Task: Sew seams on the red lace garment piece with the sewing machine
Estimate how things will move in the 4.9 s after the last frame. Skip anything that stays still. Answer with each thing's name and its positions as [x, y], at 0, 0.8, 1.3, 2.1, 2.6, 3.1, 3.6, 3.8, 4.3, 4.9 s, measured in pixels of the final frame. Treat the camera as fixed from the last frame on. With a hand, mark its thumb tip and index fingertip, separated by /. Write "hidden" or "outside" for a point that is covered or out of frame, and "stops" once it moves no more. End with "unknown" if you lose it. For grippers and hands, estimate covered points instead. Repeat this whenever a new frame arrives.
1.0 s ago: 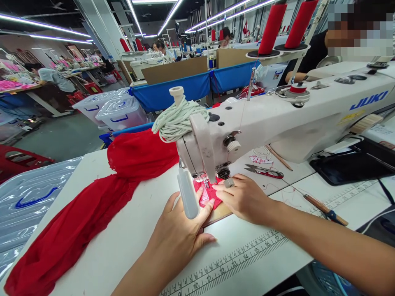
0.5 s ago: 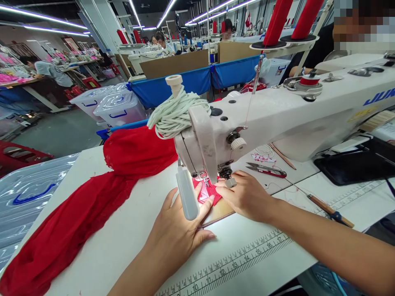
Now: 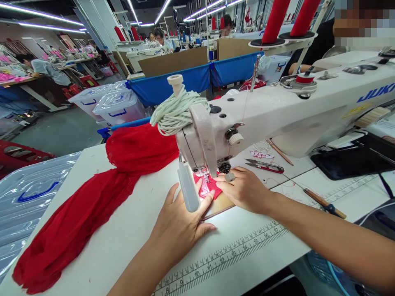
left hand: [217, 227]/[211, 195] [202, 193]/[210, 191] [212, 191]/[211, 196] [212, 194]/[212, 199] [217, 211]/[213, 198] [213, 214]/[211, 196] [217, 226]/[213, 200] [217, 222]/[212, 198] stops
right hand: [225, 185]/[226, 193] [221, 187]/[219, 191] [214, 189]/[212, 187] [218, 193]/[217, 191] [230, 191]/[228, 199] [232, 194]/[224, 197] [231, 195]/[230, 204] [231, 193]/[230, 203] [232, 191]/[226, 198] [229, 191]/[225, 197]

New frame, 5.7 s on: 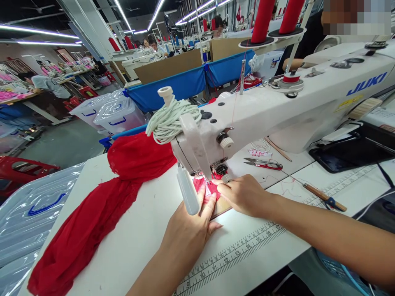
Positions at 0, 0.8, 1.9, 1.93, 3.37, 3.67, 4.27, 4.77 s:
left hand: [221, 218]/[214, 197] [221, 220]/[212, 196] [221, 222]/[213, 198] [221, 222]/[213, 198] [210, 196]/[215, 199] [206, 205]/[214, 199] [225, 218]/[215, 198] [228, 222]/[214, 198]
right hand: [227, 190]/[226, 194] [220, 189]/[226, 192] [222, 169]/[222, 178] [222, 169]/[222, 178] [223, 188]/[225, 193] [230, 187]/[229, 195] [227, 193]/[228, 199] [227, 193]/[229, 199]

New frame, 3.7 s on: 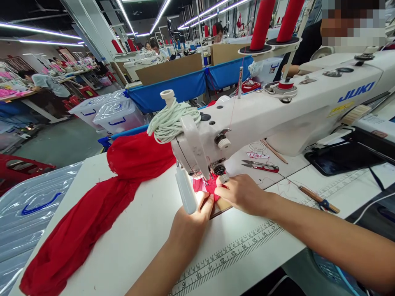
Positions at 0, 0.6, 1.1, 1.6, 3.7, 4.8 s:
left hand: [203, 205]/[212, 200] [222, 219]/[213, 199] [225, 222]/[212, 199] [223, 218]/[211, 195] [206, 199]/[212, 200] [221, 216]/[213, 195]

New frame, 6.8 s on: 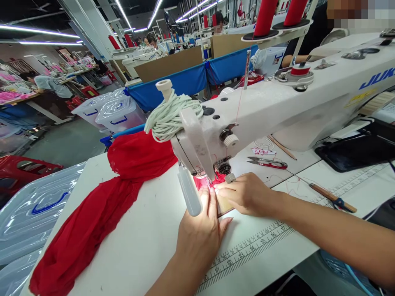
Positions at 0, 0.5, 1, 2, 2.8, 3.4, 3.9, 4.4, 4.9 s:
left hand: [227, 212]/[214, 191] [225, 212]/[215, 189] [225, 212]/[212, 186] [226, 213]/[209, 187] [225, 211]/[208, 184] [224, 210]/[205, 182] [219, 207]/[204, 181] stops
right hand: [232, 194]/[229, 199] [228, 192]/[231, 199] [229, 192]/[230, 198] [229, 190]/[231, 197] [230, 186]/[230, 193] [230, 189]/[229, 194] [228, 187]/[226, 191] stops

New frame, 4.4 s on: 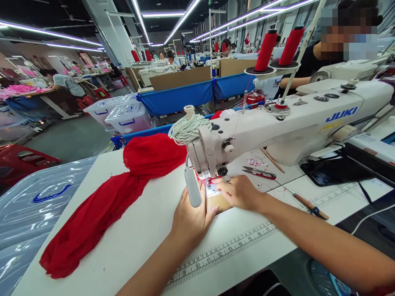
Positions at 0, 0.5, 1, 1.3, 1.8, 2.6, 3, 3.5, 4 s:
small red lace garment piece: [210, 180] [210, 180] [209, 180] [180, 197] [180, 236] [200, 205] [200, 203] [198, 206] [203, 206]
left hand: [215, 205]/[205, 182] [215, 205]/[204, 183] [216, 206]/[205, 183] [213, 245]/[193, 227] [172, 226]/[173, 228] [192, 202]/[194, 202] [198, 203]/[198, 201] [207, 204]/[208, 198] [207, 204]/[207, 200]
right hand: [224, 189]/[222, 193] [224, 189]/[222, 193] [226, 187]/[221, 191] [229, 186]/[221, 190] [222, 196]/[217, 200] [218, 205]/[219, 197] [222, 198]/[222, 197] [218, 208]/[213, 211] [253, 175]/[251, 177]

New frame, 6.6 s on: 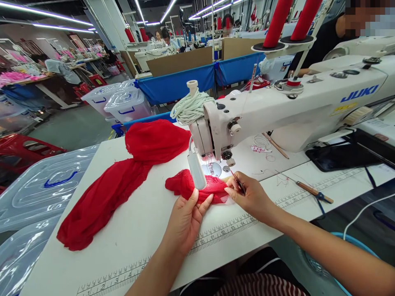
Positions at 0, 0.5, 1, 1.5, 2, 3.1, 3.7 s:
small red lace garment piece: [199, 188] [198, 187] [197, 197] [169, 239] [177, 223] [180, 214] [190, 199]
red and black thread snips: [238, 183] [239, 183] [239, 188] [233, 197] [236, 205] [229, 213] [234, 197]
left hand: [200, 188]/[199, 189] [199, 186]/[192, 199] [199, 189]/[200, 194] [156, 218]/[159, 213] [161, 211]/[163, 211] [182, 221]/[179, 226] [198, 213]/[193, 210]
right hand: [228, 190]/[241, 191] [233, 190]/[238, 191] [233, 190]/[228, 190] [232, 200]/[228, 199] [229, 206]/[226, 204] [205, 220]/[213, 219] [214, 200]/[225, 205]

